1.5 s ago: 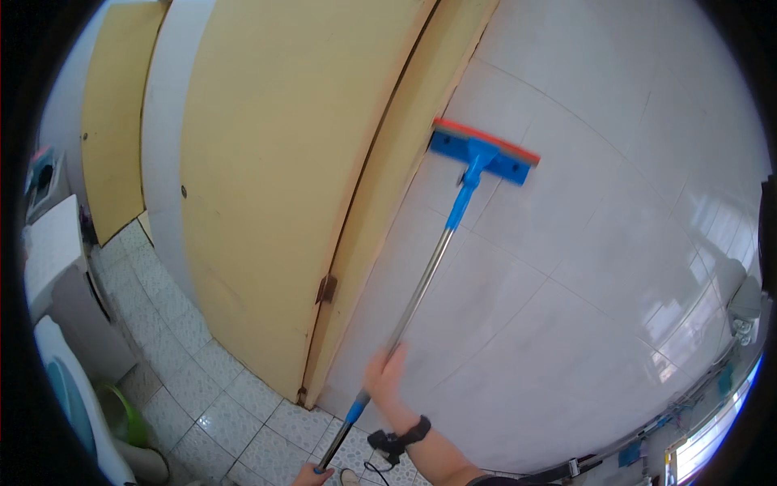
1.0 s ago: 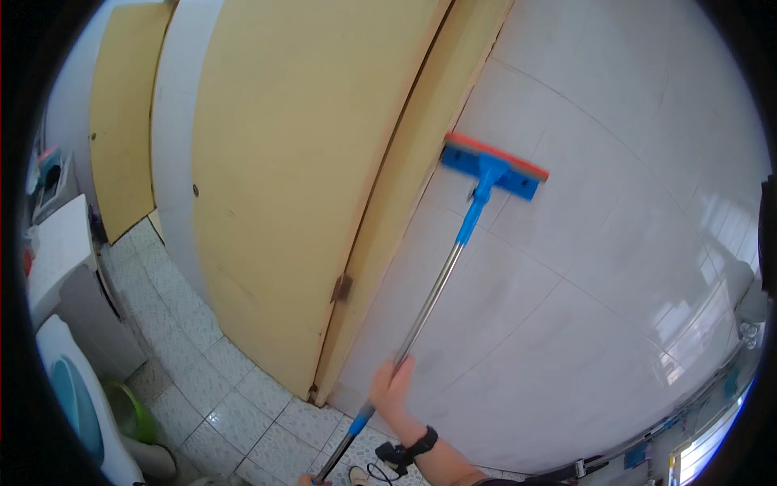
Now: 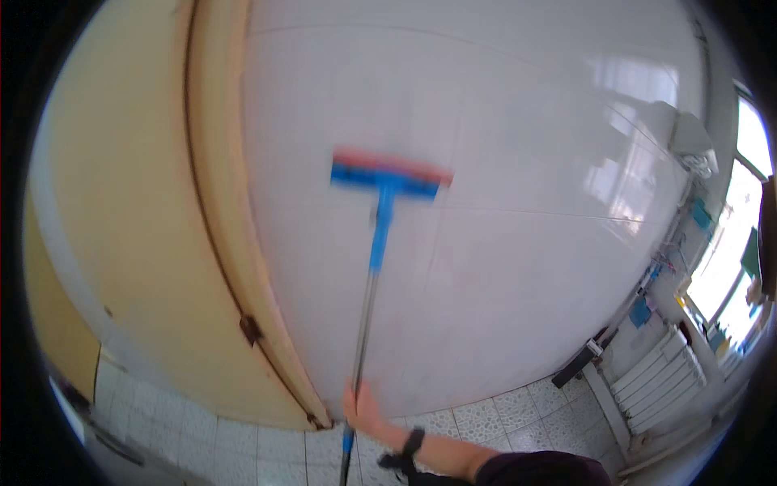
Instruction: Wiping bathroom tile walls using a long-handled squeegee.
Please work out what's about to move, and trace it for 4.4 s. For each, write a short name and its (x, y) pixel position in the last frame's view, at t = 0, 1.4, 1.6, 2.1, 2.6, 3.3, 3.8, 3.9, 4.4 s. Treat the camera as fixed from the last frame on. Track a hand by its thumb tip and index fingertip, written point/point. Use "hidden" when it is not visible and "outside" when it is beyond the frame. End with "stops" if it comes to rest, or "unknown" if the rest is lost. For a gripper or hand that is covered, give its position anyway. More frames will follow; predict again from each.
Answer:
long-handled squeegee with blue and red head: (368, 304) (547, 245) (597, 259) (641, 185) (661, 143) (659, 139) (575, 264) (563, 298) (629, 224)
left hand: outside (424, 432)/(415, 438) (458, 435)/(444, 437) (567, 351)/(558, 356) (644, 241)/(641, 249) (624, 297)/(620, 304) (564, 420)/(561, 423) (561, 442)/(556, 445) (599, 362)/(594, 369)
right hand: (347, 392)/(355, 385) (532, 276)/(530, 275) (581, 286)/(575, 279) (638, 196)/(632, 193) (660, 91)/(655, 95) (649, 144)/(645, 149) (596, 310)/(595, 305) (584, 343)/(583, 339) (638, 243)/(634, 245)

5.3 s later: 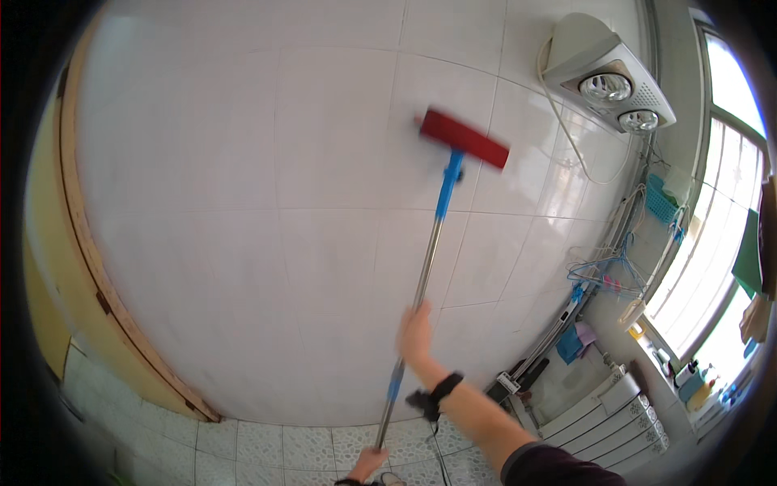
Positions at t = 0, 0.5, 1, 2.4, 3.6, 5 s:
long-handled squeegee with blue and red head: (424, 277) (440, 305) (495, 221) (448, 348) (505, 310) (542, 285)
left hand: (388, 452)/(381, 459) (390, 468)/(380, 478) (430, 407)/(425, 410) outside (492, 451)/(486, 451) (511, 415)/(507, 422)
right hand: (408, 309)/(420, 302) (425, 337)/(432, 330) (484, 241)/(492, 235) (449, 389)/(454, 382) (507, 341)/(512, 335) (545, 309)/(548, 305)

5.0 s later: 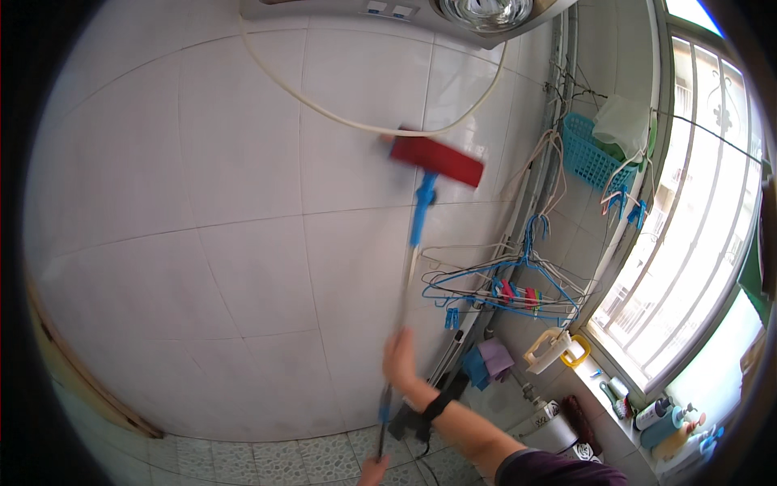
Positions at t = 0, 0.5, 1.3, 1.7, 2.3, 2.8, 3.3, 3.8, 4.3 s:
long-handled squeegee with blue and red head: (404, 298) (408, 328) (334, 413) (344, 350) (315, 438) (335, 422) (238, 325) (269, 380) (266, 409)
left hand: (385, 457)/(384, 463) outside outside outside outside outside outside outside outside
right hand: (386, 340)/(395, 333) (388, 370)/(390, 367) (321, 445)/(328, 439) (326, 402)/(330, 396) (307, 463)/(311, 463) (311, 452)/(308, 465) (225, 372)/(229, 374) (248, 428)/(256, 427) (250, 450)/(253, 454)

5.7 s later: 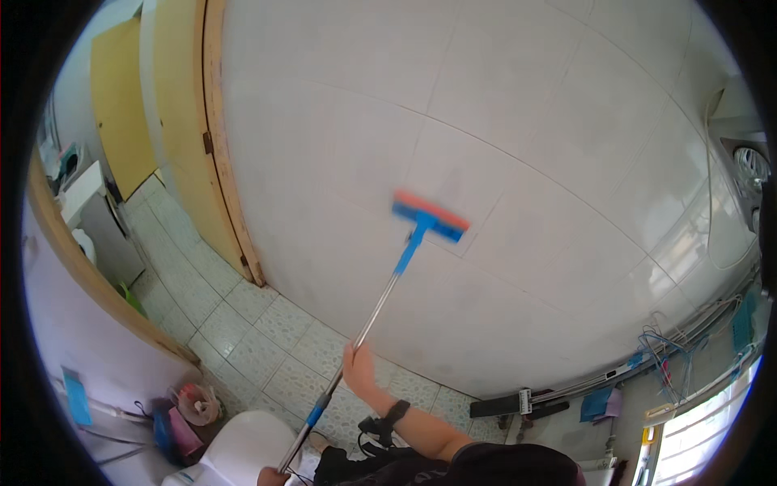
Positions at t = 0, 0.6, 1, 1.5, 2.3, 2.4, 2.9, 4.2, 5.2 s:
long-handled squeegee with blue and red head: (371, 320) (377, 211) (330, 303) (304, 219) (261, 177) (254, 206) (220, 175) (212, 240) (192, 220)
left hand: (291, 471)/(285, 476) (281, 420)/(273, 428) (251, 457)/(247, 462) (234, 411)/(224, 421) (177, 322)/(173, 328) (174, 339)/(169, 344) (162, 323)/(159, 330) (152, 363)/(149, 369) (121, 333)/(117, 340)
right hand: (348, 345)/(354, 350) (344, 238)/(349, 246) (302, 322)/(310, 328) (260, 244)/(265, 242) (216, 189)/(218, 192) (211, 215)/(218, 216) (185, 182)/(193, 183) (191, 239)/(196, 244) (181, 219)/(184, 225)

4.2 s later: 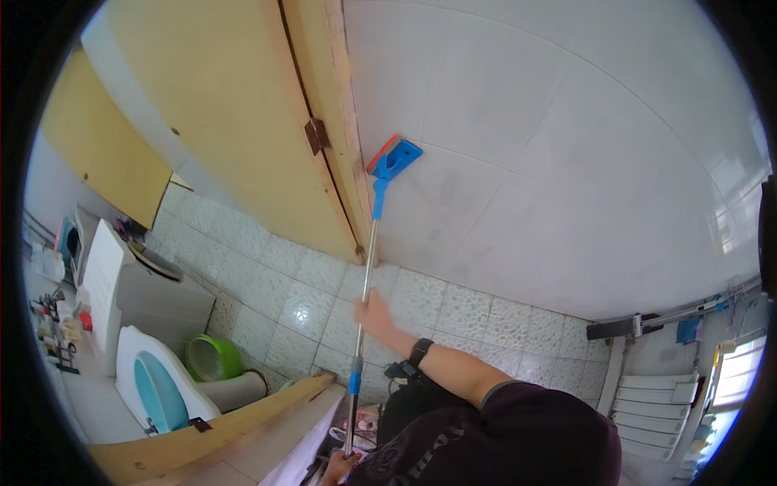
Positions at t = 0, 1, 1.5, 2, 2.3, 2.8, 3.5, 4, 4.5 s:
long-handled squeegee with blue and red head: (368, 277) (344, 275) (437, 309) (376, 286) (332, 271) (448, 302) (576, 316) (560, 306) (435, 264)
left hand: (359, 453)/(357, 459) (335, 470)/(330, 478) outside (354, 471)/(353, 479) (322, 472)/(323, 481) (311, 458)/(308, 465) (384, 389)/(368, 388) (389, 398)/(380, 387) (256, 403)/(242, 403)
right hand: (355, 301)/(364, 302) (338, 291)/(345, 294) (439, 339)/(441, 335) (377, 315)/(382, 315) (330, 291)/(334, 290) (438, 324)/(438, 325) (577, 310)/(571, 315) (580, 287)/(570, 288) (427, 274)/(421, 277)

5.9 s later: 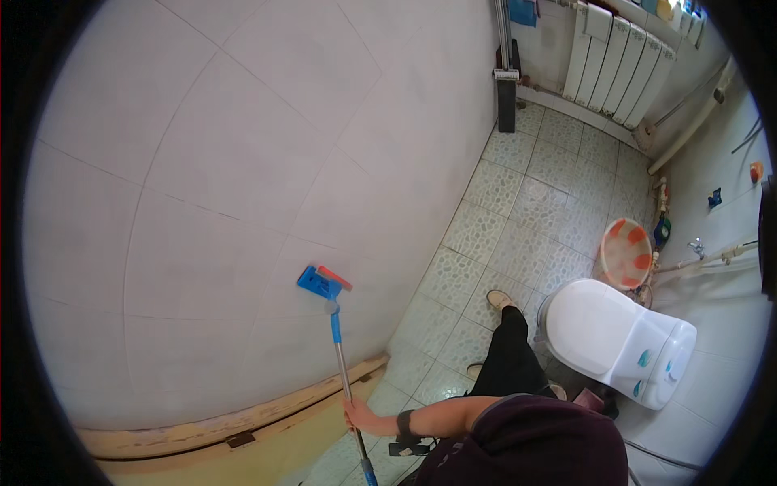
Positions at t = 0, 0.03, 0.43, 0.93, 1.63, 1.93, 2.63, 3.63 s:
long-handled squeegee with blue and red head: (344, 371) (344, 372) (405, 290) (460, 213) (576, 177) (620, 209) (632, 184) (641, 195)
left hand: (397, 484)/outside (397, 485)/outside (400, 455)/(396, 460) (412, 374)/(406, 375) (447, 279)/(443, 277) (481, 244)/(479, 238) (553, 163)/(545, 161) (594, 138)/(586, 131)
right hand: (345, 393)/(347, 401) (343, 402)/(345, 409) (394, 299)/(399, 301) (461, 193)/(458, 199) (568, 174)/(566, 178) (599, 208)/(596, 208) (636, 218)/(626, 221) (686, 257)/(683, 263)

